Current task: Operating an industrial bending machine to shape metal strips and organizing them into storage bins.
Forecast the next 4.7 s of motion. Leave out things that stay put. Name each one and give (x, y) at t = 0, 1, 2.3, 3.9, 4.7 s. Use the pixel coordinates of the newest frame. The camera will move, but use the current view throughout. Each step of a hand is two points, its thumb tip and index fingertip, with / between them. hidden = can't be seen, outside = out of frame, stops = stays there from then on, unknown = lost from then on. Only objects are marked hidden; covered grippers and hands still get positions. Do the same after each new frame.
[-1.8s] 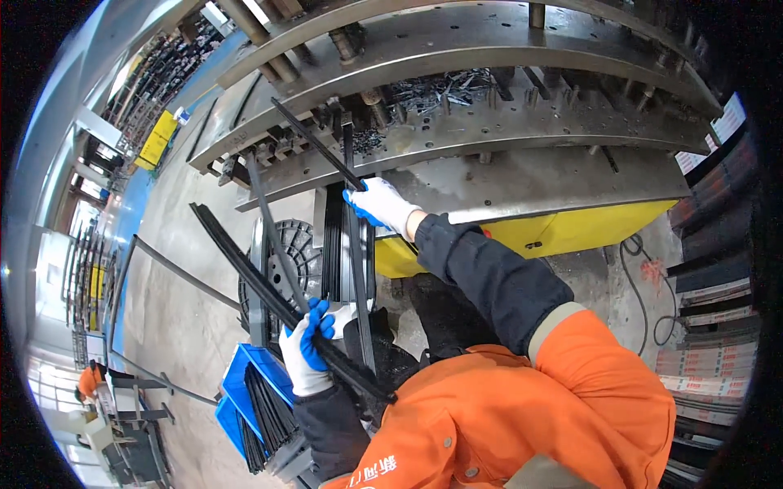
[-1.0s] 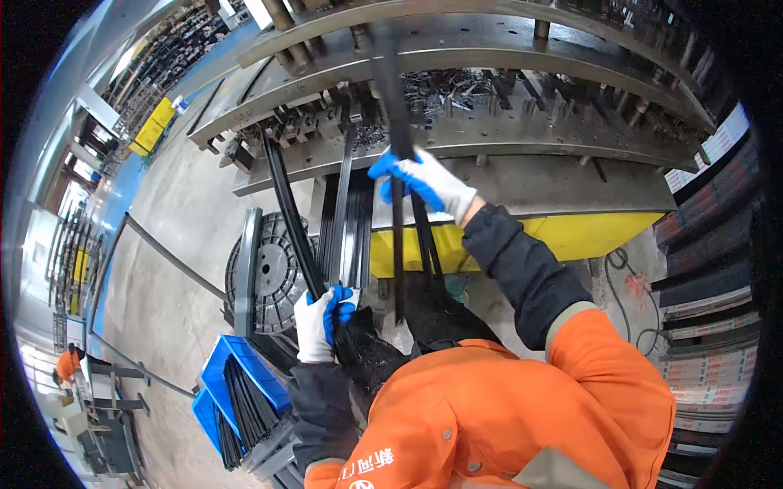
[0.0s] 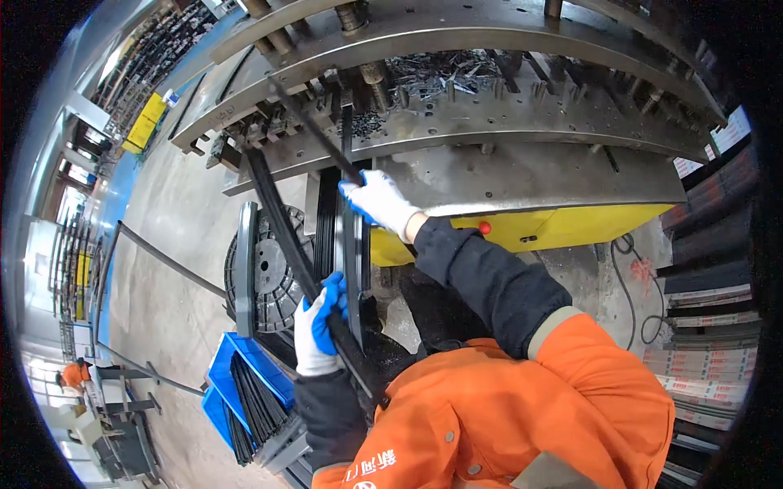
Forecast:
bundle of black metal strips: (352, 175) (406, 123) (366, 179) (375, 173) (362, 196)
bundle of black metal strips: (300, 269) (301, 265) (321, 233) (294, 237) (322, 227)
left hand: (330, 289)/(335, 280) (337, 309)/(345, 300) (361, 296)/(370, 289) (326, 298)/(327, 280) (367, 266)/(369, 259)
right hand: (347, 189)/(355, 200) (384, 145)/(365, 145) (364, 197)/(371, 206) (357, 191)/(354, 194) (361, 213)/(372, 218)

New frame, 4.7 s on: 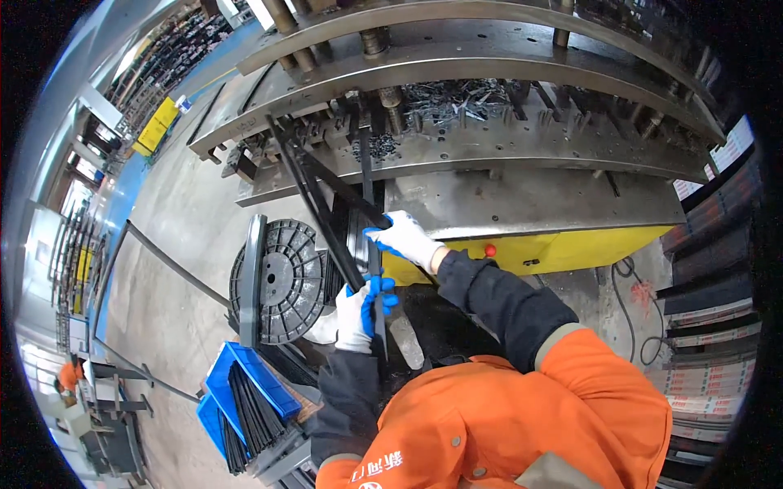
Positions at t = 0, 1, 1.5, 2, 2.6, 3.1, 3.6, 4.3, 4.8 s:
bundle of black metal strips: (373, 216) (381, 206) (406, 235) (360, 251) (359, 256) (368, 263) (387, 239) (370, 217) (377, 196)
bundle of black metal strips: (333, 244) (317, 251) (310, 296) (336, 279) (330, 278) (355, 308) (348, 261) (328, 275) (323, 266)
left hand: (375, 284)/(377, 278) (359, 314)/(358, 299) (339, 366)/(344, 346) (362, 342)/(359, 320) (363, 352)/(368, 340) (375, 374)/(382, 365) (371, 362)/(374, 353) (364, 348)/(368, 343) (357, 330)/(362, 324)
right hand: (372, 233)/(381, 238) (357, 200)/(355, 205) (392, 216)/(373, 215) (347, 281)/(346, 273) (351, 284)/(357, 286) (356, 285)/(355, 284) (371, 255)/(373, 259) (365, 229)/(368, 231) (364, 201)/(366, 205)

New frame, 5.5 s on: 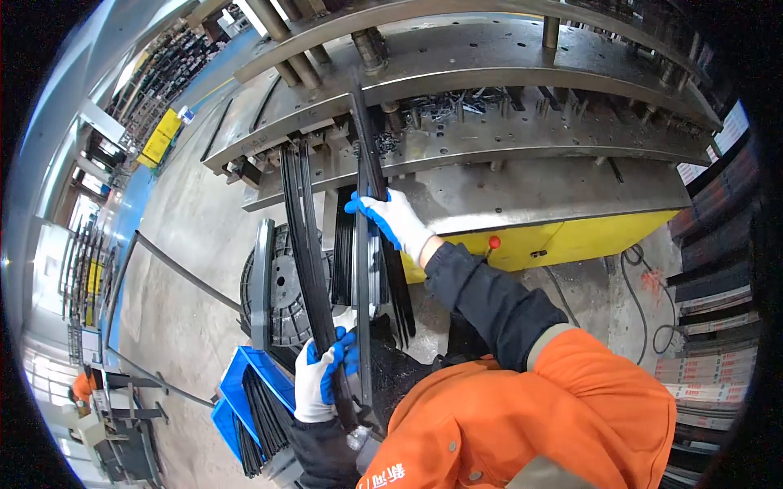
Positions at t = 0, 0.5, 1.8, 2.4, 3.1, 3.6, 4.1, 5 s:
bundle of black metal strips: (383, 214) (405, 249) (387, 209) (444, 240) (453, 241) (407, 237) (405, 237) (472, 223)
bundle of black metal strips: (312, 275) (329, 263) (329, 258) (350, 248) (331, 245) (331, 236) (347, 251) (312, 253)
left hand: (338, 345)/(340, 331) (350, 338)/(354, 329) (351, 328)/(356, 317) (368, 317)/(369, 310) (366, 303)/(369, 301) (365, 282)/(368, 282) (353, 316)/(360, 314) (358, 296)/(360, 296)
right hand: (363, 202)/(357, 200) (397, 236)/(383, 231) (365, 203)/(358, 201) (434, 225)/(421, 227) (441, 229)/(432, 233) (393, 214)/(383, 212) (390, 229)/(375, 220) (464, 219)/(453, 206)

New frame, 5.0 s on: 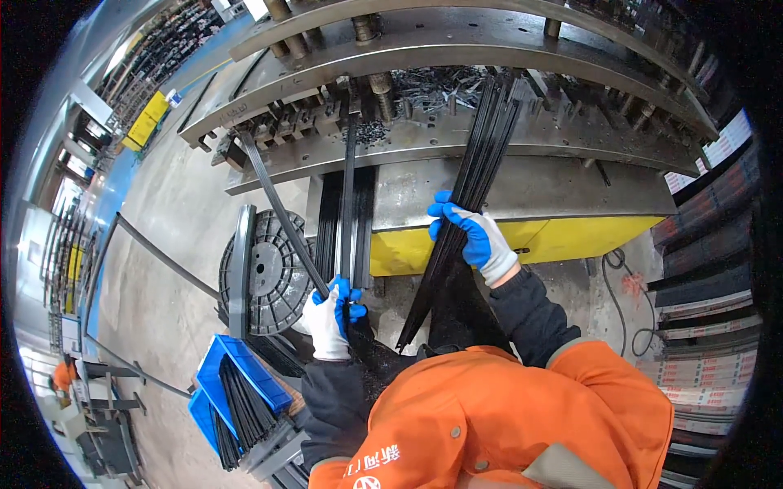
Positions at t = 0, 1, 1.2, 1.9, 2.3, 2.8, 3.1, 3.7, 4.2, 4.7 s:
bundle of black metal strips: (460, 214) (429, 216) (392, 214) (457, 229) (478, 229) (459, 259) (443, 273) (440, 223) (476, 78) (324, 265)
bundle of black metal strips: (294, 238) (311, 209) (311, 213) (344, 233) (347, 226) (352, 218) (346, 249) hidden hidden hidden
left hand: (339, 285)/(341, 285) (349, 256)/(346, 255) (346, 254)/(343, 253) (335, 302)/(341, 295) (341, 275)/(351, 272) (349, 253)/(361, 251) (351, 285)/(356, 275) (328, 307)/(342, 283) (315, 330)/(329, 316) (349, 333)/(301, 316)
right hand: (452, 209)/(441, 196) (416, 206)/(406, 201) (381, 191)/(373, 191) (452, 201)/(441, 202) (471, 207)/(463, 208) (474, 219)/(464, 217) (455, 230)/(439, 226) (445, 159)/(423, 154) (462, 80)/(454, 63) (307, 195)/(289, 191)

